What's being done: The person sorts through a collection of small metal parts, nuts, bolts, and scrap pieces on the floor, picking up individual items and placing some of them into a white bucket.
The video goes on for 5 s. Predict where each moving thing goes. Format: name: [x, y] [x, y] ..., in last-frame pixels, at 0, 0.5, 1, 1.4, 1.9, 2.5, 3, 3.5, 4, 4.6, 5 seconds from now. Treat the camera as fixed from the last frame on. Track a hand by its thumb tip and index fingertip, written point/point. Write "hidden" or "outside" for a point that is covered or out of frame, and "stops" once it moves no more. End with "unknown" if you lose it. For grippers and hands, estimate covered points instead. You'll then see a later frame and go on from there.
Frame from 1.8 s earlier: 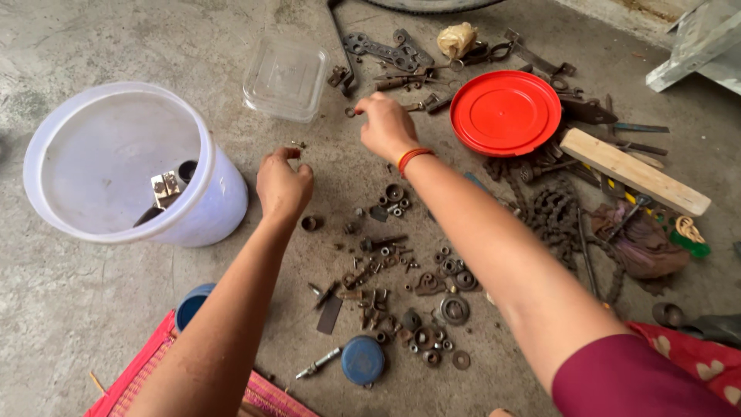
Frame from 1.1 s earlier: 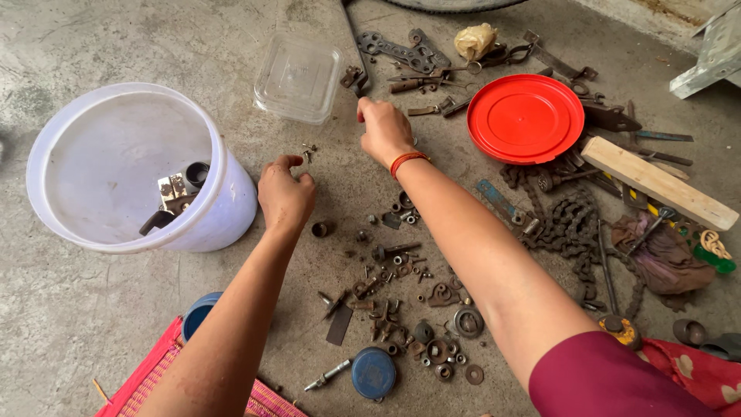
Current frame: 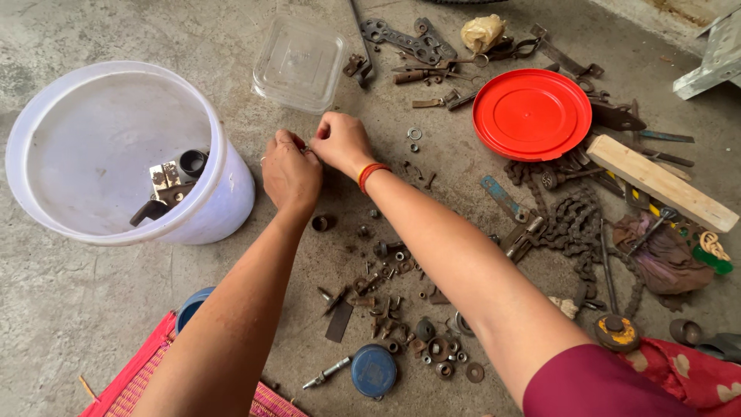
small bunch of screws: [308, 149] [314, 133] hidden hidden hidden hidden hidden hidden hidden hidden hidden
left hand: [307, 152]/[297, 146] [288, 122]/[286, 112] [143, 165]/[152, 148] [143, 148]/[140, 132] [269, 171]/[275, 160] [340, 171]/[348, 160] [383, 157]/[380, 140] [394, 133]/[399, 125] [396, 135]/[399, 129] [403, 141]/[411, 140] [398, 143]/[405, 132]
right hand: [313, 140]/[322, 139] [316, 130]/[322, 125] [178, 129]/[159, 130] [197, 105]/[177, 113] [366, 120]/[351, 122] [402, 136]/[392, 134] [430, 132]/[416, 125] [419, 130]/[409, 118] [419, 131]/[422, 125] [438, 145]/[431, 139] [433, 141]/[428, 136]

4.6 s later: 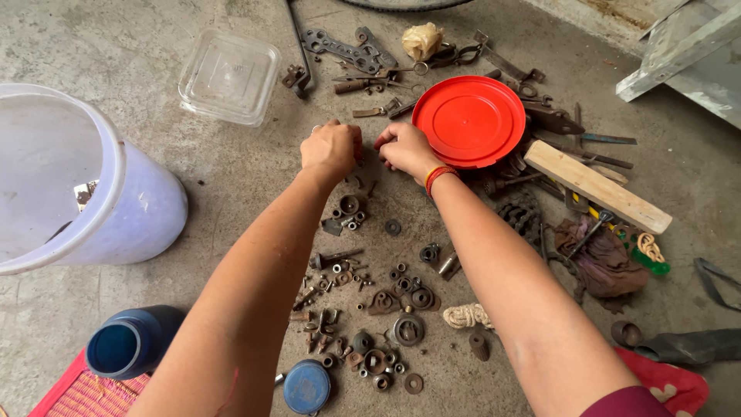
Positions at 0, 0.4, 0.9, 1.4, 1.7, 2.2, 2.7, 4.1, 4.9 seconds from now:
left hand: [349, 150]/[357, 148] [341, 152]/[348, 140] [216, 87]/[225, 80] [23, 148]/[35, 142] [41, 184]/[47, 171] [160, 128]/[154, 118] [318, 178]/[321, 169] [343, 174]/[340, 164] [266, 118]/[276, 110]
right hand: [384, 152]/[378, 146] [379, 149]/[375, 144] [262, 88]/[251, 68] [79, 131]/[47, 119] [87, 163]/[50, 146] [255, 92]/[245, 81] [380, 162]/[369, 149] [366, 139]/[359, 136] [320, 113]/[310, 106]

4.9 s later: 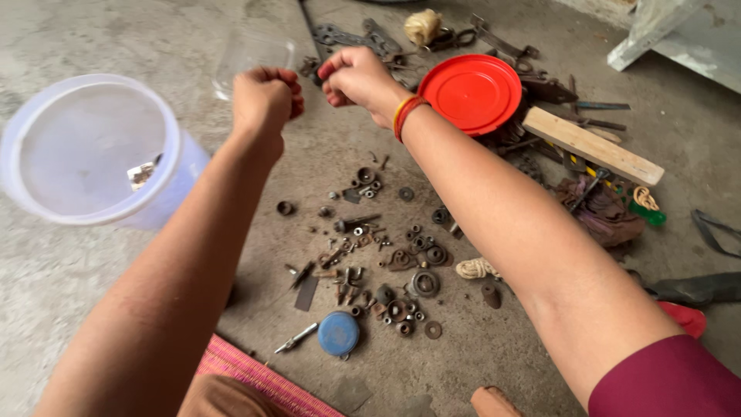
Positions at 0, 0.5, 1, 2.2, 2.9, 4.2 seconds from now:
rusty bearing cup: [366, 175] hidden hidden [355, 170] hidden [115, 145]
left hand: [284, 89]/[292, 81] [115, 131]/[126, 119] [105, 132]/[119, 124] [339, 177]/[341, 161] [350, 175]/[344, 170] [60, 130]/[75, 129]
right hand: [332, 82]/[323, 77] [131, 94]/[119, 88] [138, 103]/[126, 104] [364, 173]/[357, 162] [369, 137]/[368, 137] [112, 143]/[111, 138]

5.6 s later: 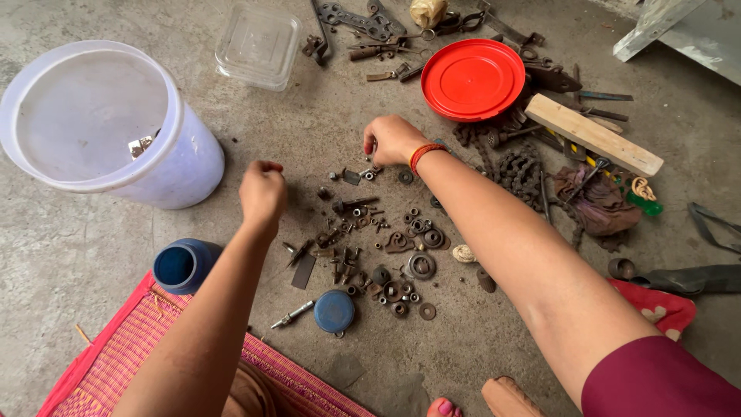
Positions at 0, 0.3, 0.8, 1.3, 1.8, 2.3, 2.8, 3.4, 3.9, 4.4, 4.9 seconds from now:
dark metal ring cup: hidden [270, 187] [272, 165] [274, 140] [133, 123] hidden hidden hidden hidden hidden hidden
dark threaded metal fitting: [323, 192] [323, 192] [323, 192] [323, 192] [323, 192] [323, 192] [324, 188] [299, 168] hidden hidden hidden
left hand: [270, 175]/[279, 172] [266, 153]/[268, 167] [295, 155]/[299, 160] [275, 107]/[279, 113] [126, 84]/[128, 78] [219, 102]/[208, 85] [322, 193]/[318, 175] [292, 150]/[304, 157] [310, 173]/[314, 172] [195, 64]/[204, 57] [117, 123]/[103, 112]
right hand: [378, 166]/[370, 154] [385, 173]/[374, 164] [374, 164]/[370, 160] [292, 102]/[281, 107] [143, 87]/[129, 88] [230, 73]/[222, 70] [359, 143]/[348, 140] [344, 167]/[329, 162] [323, 171]/[320, 167] [203, 32]/[196, 47] [128, 112]/[111, 95]

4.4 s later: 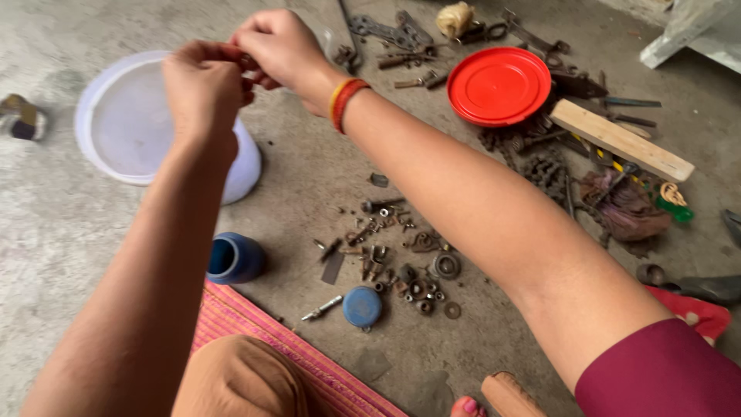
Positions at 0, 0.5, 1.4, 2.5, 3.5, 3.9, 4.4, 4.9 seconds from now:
left hand: [232, 65]/[240, 59] [157, 120]/[145, 110] [369, 175]/[369, 159] [342, 128]/[350, 135] [161, 53]/[171, 53] [129, 115]/[140, 112] [154, 108]/[159, 107] [297, 114]/[297, 101]
right hand: [241, 35]/[233, 49] [167, 111]/[152, 95] [392, 145]/[381, 143] [389, 172]/[383, 173] [174, 45]/[178, 49] [155, 109]/[147, 103] [187, 111]/[173, 105] [307, 104]/[308, 101]

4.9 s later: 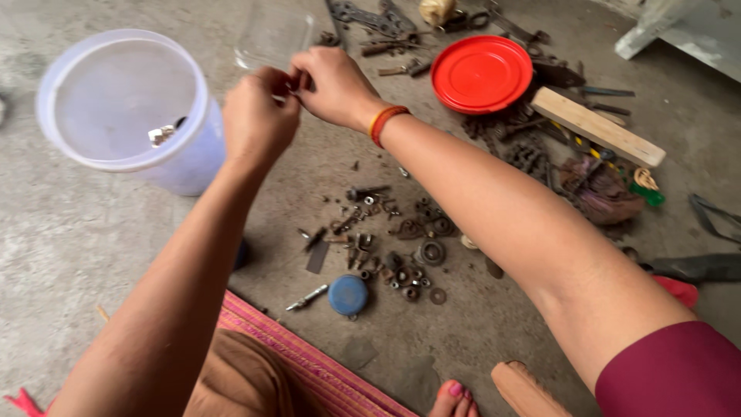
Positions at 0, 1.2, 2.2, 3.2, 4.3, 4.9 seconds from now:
long dark bolt: [367, 191] [332, 137] [356, 130] [99, 78] hidden hidden
left hand: [289, 95]/[288, 81] [351, 152]/[351, 151] [376, 141]/[374, 143] [142, 91]/[143, 81] [265, 143]/[243, 125] [254, 129]/[250, 119]
right hand: [298, 85]/[299, 82] [420, 155]/[404, 151] [384, 144]/[385, 135] [150, 99]/[149, 82] [343, 106]/[336, 106] [326, 124]/[319, 123]

